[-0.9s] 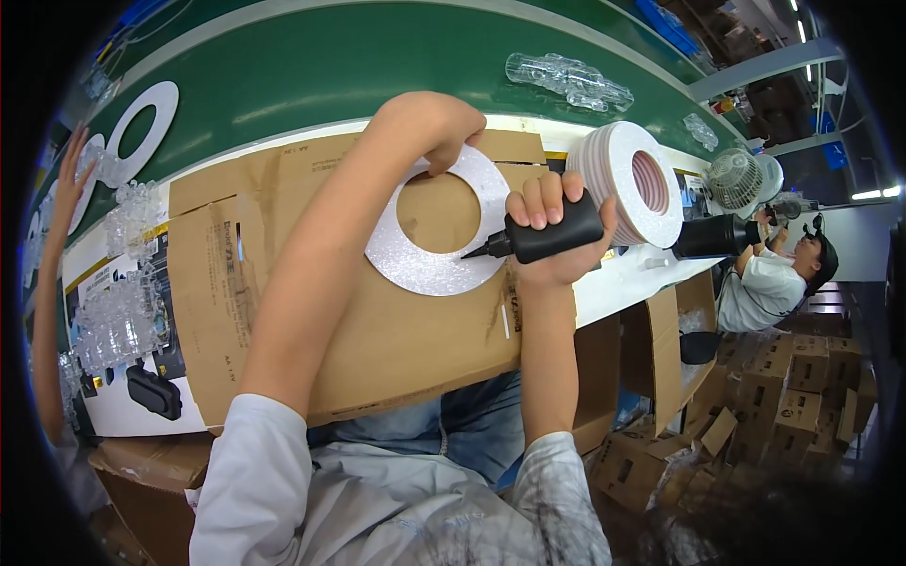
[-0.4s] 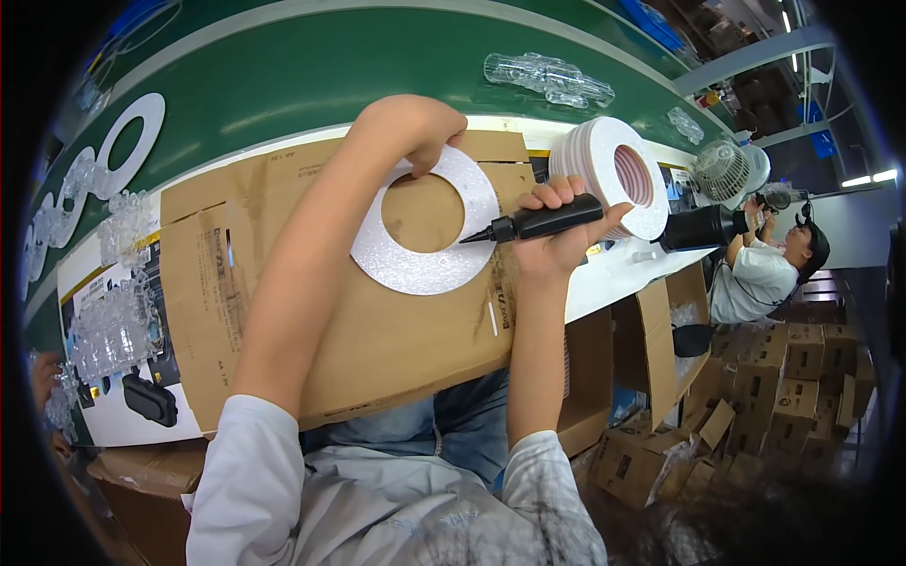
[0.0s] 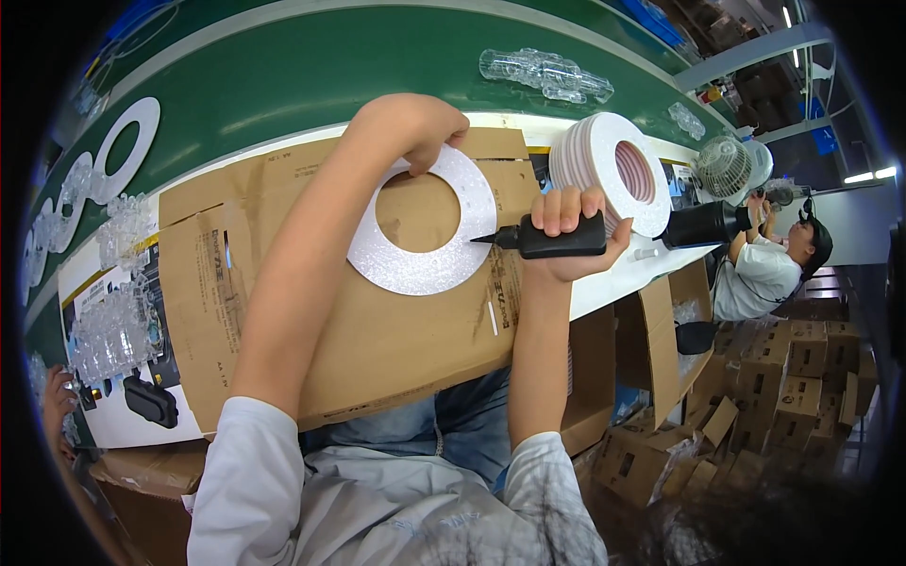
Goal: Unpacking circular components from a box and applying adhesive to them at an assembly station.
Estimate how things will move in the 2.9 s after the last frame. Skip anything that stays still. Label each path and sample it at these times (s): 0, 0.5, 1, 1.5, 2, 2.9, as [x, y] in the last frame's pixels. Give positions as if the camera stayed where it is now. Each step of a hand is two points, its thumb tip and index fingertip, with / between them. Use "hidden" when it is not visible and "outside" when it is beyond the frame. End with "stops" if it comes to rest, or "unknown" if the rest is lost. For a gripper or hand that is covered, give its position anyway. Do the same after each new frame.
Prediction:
right hand: [635, 221]/[591, 216] [621, 211]/[576, 212] [623, 212]/[578, 213] [634, 215]/[595, 225] [618, 206]/[587, 218] [626, 220]/[595, 222]

